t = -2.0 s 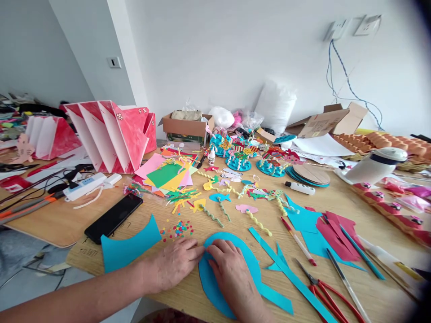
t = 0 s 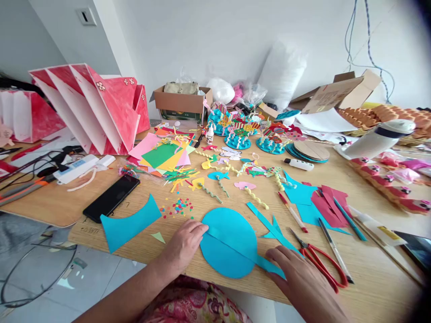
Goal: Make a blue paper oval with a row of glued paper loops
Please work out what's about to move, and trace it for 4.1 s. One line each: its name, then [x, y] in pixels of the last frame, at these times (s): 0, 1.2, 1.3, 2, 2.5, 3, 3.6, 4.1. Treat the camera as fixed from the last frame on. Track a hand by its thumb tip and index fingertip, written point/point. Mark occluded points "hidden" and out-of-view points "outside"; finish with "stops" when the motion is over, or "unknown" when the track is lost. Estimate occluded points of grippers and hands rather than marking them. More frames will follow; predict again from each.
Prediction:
white glue bottle: [378, 231] [378, 231] [378, 231] [378, 231] [370, 223] [392, 223] [390, 233] [404, 247]
left hand: [201, 232]/[209, 229] [197, 234]/[210, 231] [197, 234]/[210, 230] [199, 239]/[211, 234] [200, 241]/[210, 233] [199, 240]/[208, 234] [196, 232]/[211, 230] [356, 204]/[356, 200]
right hand: [275, 270]/[267, 264] [263, 265]/[257, 258] [262, 268]/[256, 263] [333, 209]/[330, 208] [376, 229]/[373, 227] [383, 226]/[394, 228] [378, 235]/[380, 232] [390, 250]/[389, 244]

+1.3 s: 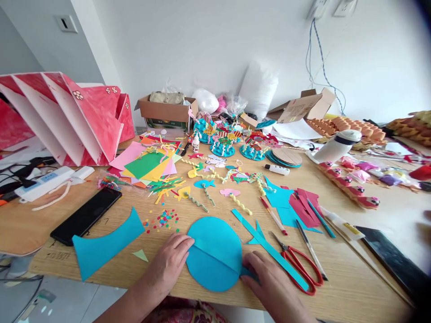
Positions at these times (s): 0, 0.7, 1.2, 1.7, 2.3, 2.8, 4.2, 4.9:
short blue paper strip: [224, 256] [226, 262] [225, 262] [225, 260] [224, 258] [232, 262] [232, 262] [235, 264]
white glue bottle: [345, 227] [345, 227] [338, 221] [354, 220] [352, 230] [362, 241] hidden [300, 259]
long red paper offcut: hidden hidden hidden hidden hidden [329, 207] [346, 245] [346, 245]
left hand: [182, 247]/[196, 242] [185, 253]/[197, 246] [186, 254]/[197, 245] [185, 254]/[195, 246] [181, 245]/[197, 242] [322, 206]/[323, 202] [311, 204]/[318, 204] [201, 250]/[206, 248]
right hand: [248, 276]/[242, 271] [307, 210]/[304, 210] [342, 226]/[340, 224] [347, 223]/[356, 224] [343, 232]/[345, 228] [353, 245]/[353, 239] unknown

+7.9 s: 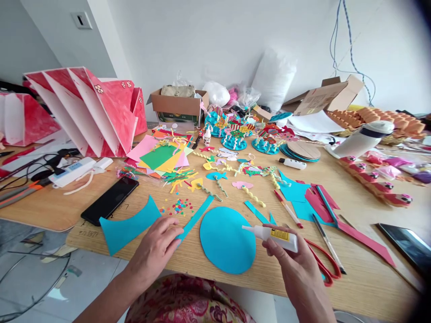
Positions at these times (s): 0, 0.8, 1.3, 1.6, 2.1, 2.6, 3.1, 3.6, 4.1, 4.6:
white glue bottle: [275, 236] [245, 204] [243, 203] [238, 209] [219, 216] [215, 217] [212, 218] [217, 223] [225, 222] [218, 218]
left hand: [177, 235]/[185, 235] [219, 269]/[221, 259] [221, 271]/[223, 257] [218, 264]/[218, 260] [210, 258]/[214, 257] stops
right hand: [268, 239]/[272, 230] [236, 206]/[240, 203] [233, 204]/[239, 203] [231, 211]/[233, 209] [211, 220]/[217, 219] [209, 219]/[213, 221] [207, 219]/[211, 224] [210, 224]/[212, 224] [218, 225]/[221, 220] [210, 222]/[211, 220]

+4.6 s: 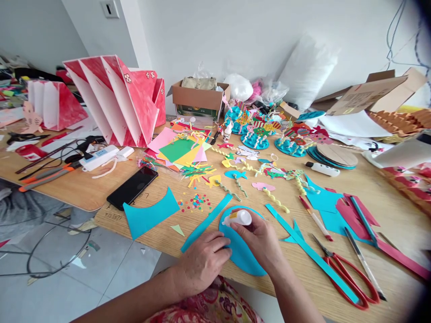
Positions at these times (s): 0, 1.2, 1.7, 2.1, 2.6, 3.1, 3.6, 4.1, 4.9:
white glue bottle: [240, 218] [232, 214] [231, 216] [236, 213] stops
right hand: [231, 221]/[232, 220] [227, 216]/[228, 222] stops

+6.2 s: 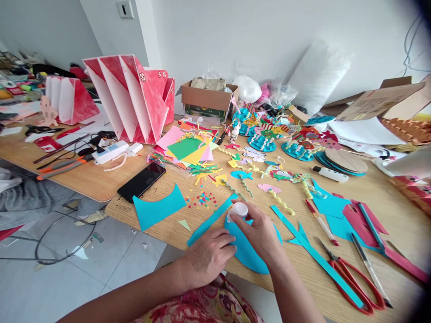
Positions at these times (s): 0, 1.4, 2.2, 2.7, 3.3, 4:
right hand: [232, 214]/[231, 209] [233, 219]/[234, 215] [232, 216]/[233, 217] stops

